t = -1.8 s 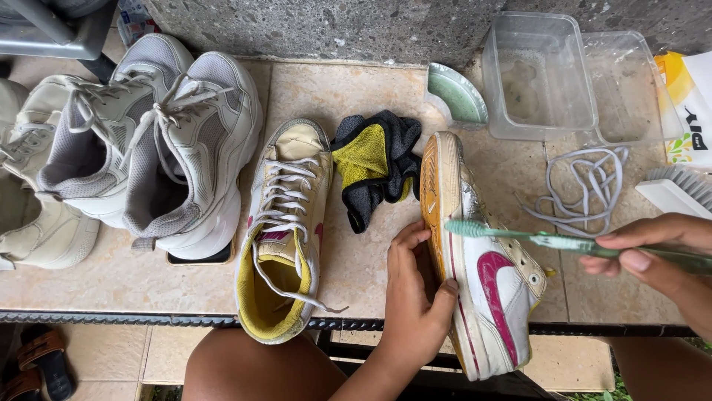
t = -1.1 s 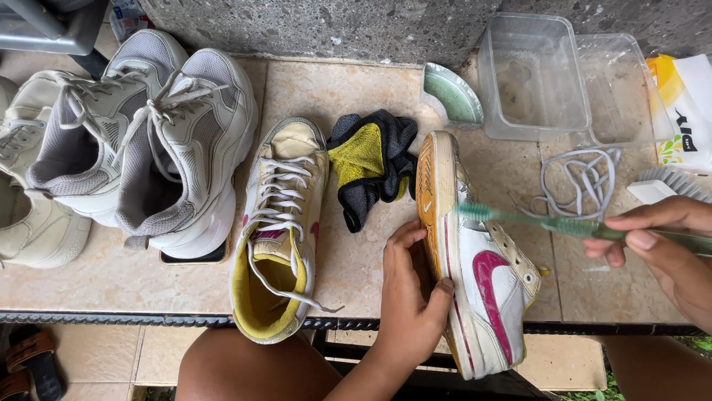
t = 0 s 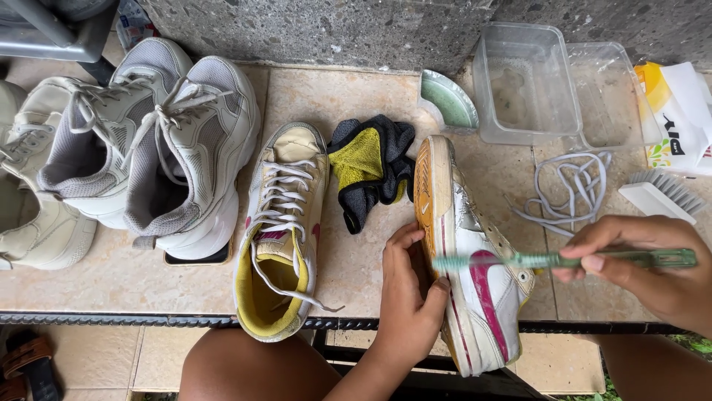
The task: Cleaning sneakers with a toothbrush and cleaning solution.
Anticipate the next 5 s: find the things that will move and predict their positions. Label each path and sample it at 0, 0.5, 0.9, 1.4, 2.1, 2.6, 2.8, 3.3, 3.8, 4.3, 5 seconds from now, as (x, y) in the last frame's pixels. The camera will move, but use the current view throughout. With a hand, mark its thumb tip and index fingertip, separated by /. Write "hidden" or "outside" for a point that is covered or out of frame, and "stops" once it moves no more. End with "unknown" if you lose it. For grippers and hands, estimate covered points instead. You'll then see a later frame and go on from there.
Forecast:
green toothbrush: (565, 260) (564, 256) (569, 307) (596, 269) (606, 290) (609, 277) (611, 270) (608, 264) (611, 317) (617, 190) (588, 105)
left hand: (439, 279)/(424, 235) (423, 286)/(424, 239) (417, 264)/(417, 231) (423, 264)/(417, 230) (430, 268)/(420, 232) (433, 268)/(421, 230) (435, 268)/(423, 232) (434, 267)/(421, 230) (436, 266)/(423, 228) (438, 268)/(425, 231) (427, 260)/(418, 231)
right hand: (586, 266)/(562, 260) (588, 269)/(561, 254) (589, 308)/(571, 310) (628, 264)/(607, 273) (640, 283)/(607, 285) (659, 267)/(630, 270) (660, 264)/(633, 269) (637, 264)/(617, 259) (629, 314)/(623, 319) (663, 206)/(648, 196) (607, 95)/(600, 113)

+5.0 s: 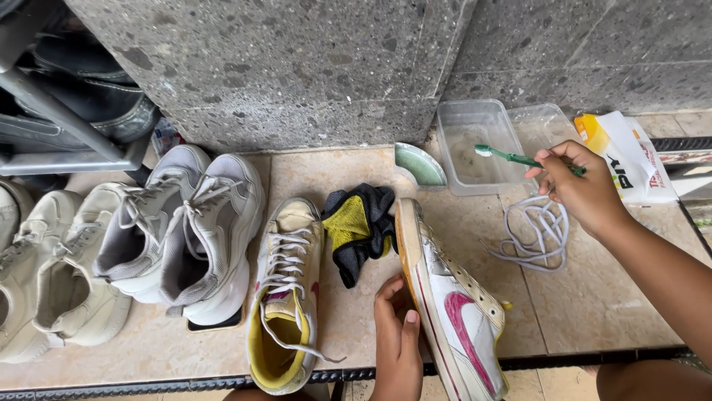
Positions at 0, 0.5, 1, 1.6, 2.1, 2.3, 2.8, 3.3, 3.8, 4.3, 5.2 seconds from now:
unlaced white sneaker with pink swoosh: (448, 304) (446, 288) (445, 291) (461, 327) (441, 301) (390, 300) (388, 306) (430, 374) outside outside outside
green toothbrush: (530, 162) (464, 188) (459, 193) (572, 198) outside outside outside outside outside outside outside
left hand: (408, 307)/(404, 281) (415, 309)/(406, 281) (413, 311)/(406, 282) (441, 346)/(417, 298) (511, 380)/(502, 354) (474, 361)/(439, 337) (420, 309)/(414, 296) (400, 390)/(406, 387) outside outside outside
right hand: (542, 153)/(540, 167) (471, 208)/(475, 199) (471, 214)/(476, 209) (589, 232)/(588, 205) outside outside outside outside outside outside outside

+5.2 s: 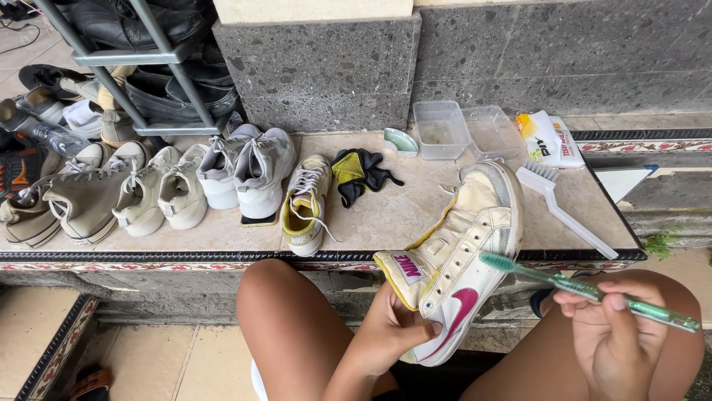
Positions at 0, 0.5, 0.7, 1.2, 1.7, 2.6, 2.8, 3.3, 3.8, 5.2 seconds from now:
unlaced white sneaker with pink swoosh: (458, 262) (463, 257) (466, 257) (464, 258) (462, 258) (461, 276) (452, 273) (440, 278) (432, 272) (396, 206)
green toothbrush: (584, 291) (549, 311) (550, 308) (554, 301) (554, 308) (541, 325) (535, 324) (543, 307) (522, 324) (466, 114)
left hand: (443, 326)/(435, 279) (444, 325)/(429, 275) (448, 328)/(436, 275) (416, 307)/(426, 266) (416, 289)/(423, 263) (407, 280)/(451, 267) (402, 275)/(445, 259) (397, 272)/(434, 248) (388, 267)/(424, 242) (366, 202)/(391, 200)
right hand: (612, 299)/(609, 290) (573, 312)/(564, 305) (581, 308)/(568, 300) (583, 303)/(571, 293) (580, 309)/(570, 301) (563, 314)/(547, 314) (556, 318)/(543, 316) (569, 305)/(556, 300) (537, 319)/(522, 321) (475, 120)/(477, 118)

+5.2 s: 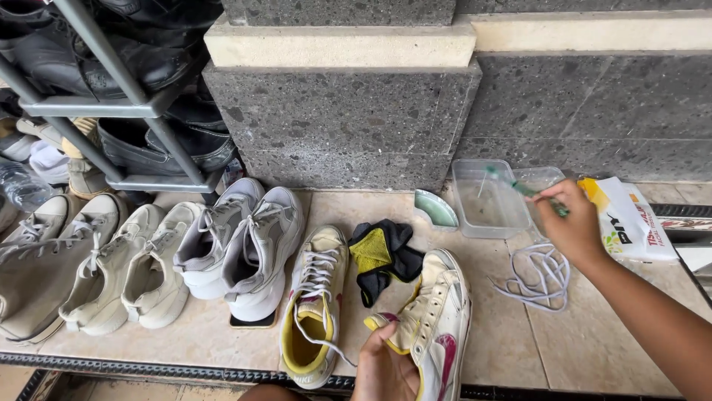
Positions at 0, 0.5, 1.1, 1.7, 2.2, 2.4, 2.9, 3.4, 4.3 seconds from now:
unlaced white sneaker with pink swoosh: (436, 326) (432, 320) (425, 338) stops
green toothbrush: (526, 190) (565, 206) (531, 332) (506, 321) (493, 361) (494, 349) (495, 354) (504, 276) (451, 232)
left hand: (397, 323)/(428, 310) (392, 318)/(415, 296) (387, 319)/(413, 309) (391, 322)/(411, 318) (390, 324)/(415, 315) (384, 316)/(404, 315) (381, 317)/(407, 314) (385, 318)/(409, 312) (391, 324)/(414, 316)
right hand: (540, 199)/(542, 198) (579, 213)/(573, 205) (567, 330)/(556, 335) (532, 351)/(504, 316) (532, 381)/(495, 351) (526, 370)/(498, 342) (520, 362)/(499, 350) (524, 310)/(510, 269) (460, 245)/(450, 231)

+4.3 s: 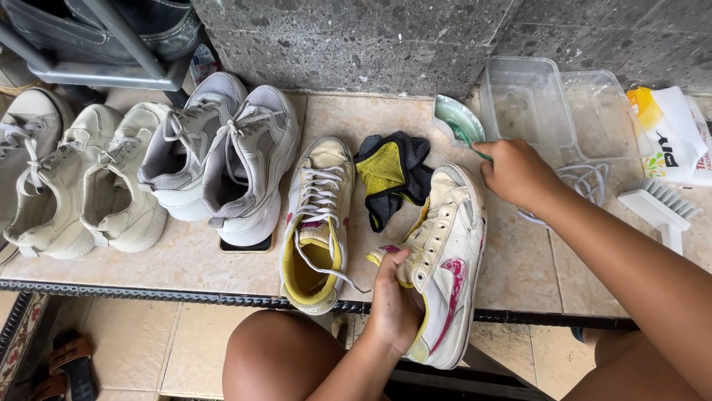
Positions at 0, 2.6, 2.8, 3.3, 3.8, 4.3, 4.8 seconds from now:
unlaced white sneaker with pink swoosh: (443, 264) hidden hidden hidden hidden (438, 223) (436, 221)
green toothbrush: (476, 147) (535, 330) (534, 326) (530, 316) (529, 309) (525, 306) (523, 302)
right hand: (487, 163)/(474, 147) (582, 360)/(532, 312) (586, 356)/(536, 309) (574, 344)/(528, 298) (568, 314)/(527, 290) (561, 306)/(524, 287) (557, 302)/(521, 284)

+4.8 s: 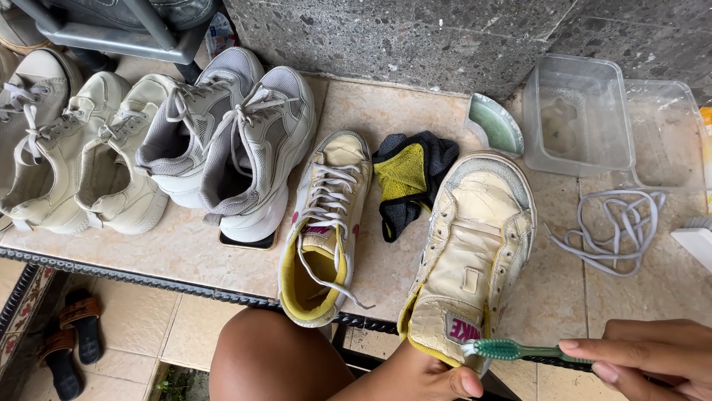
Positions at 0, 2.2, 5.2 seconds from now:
green toothbrush: (556, 353) (550, 356) (548, 367)
left hand: (483, 372)/(502, 318) outside/(489, 390) unknown
right hand: (597, 360)/(558, 334) (588, 370)/(550, 337) (567, 361)/(567, 344)

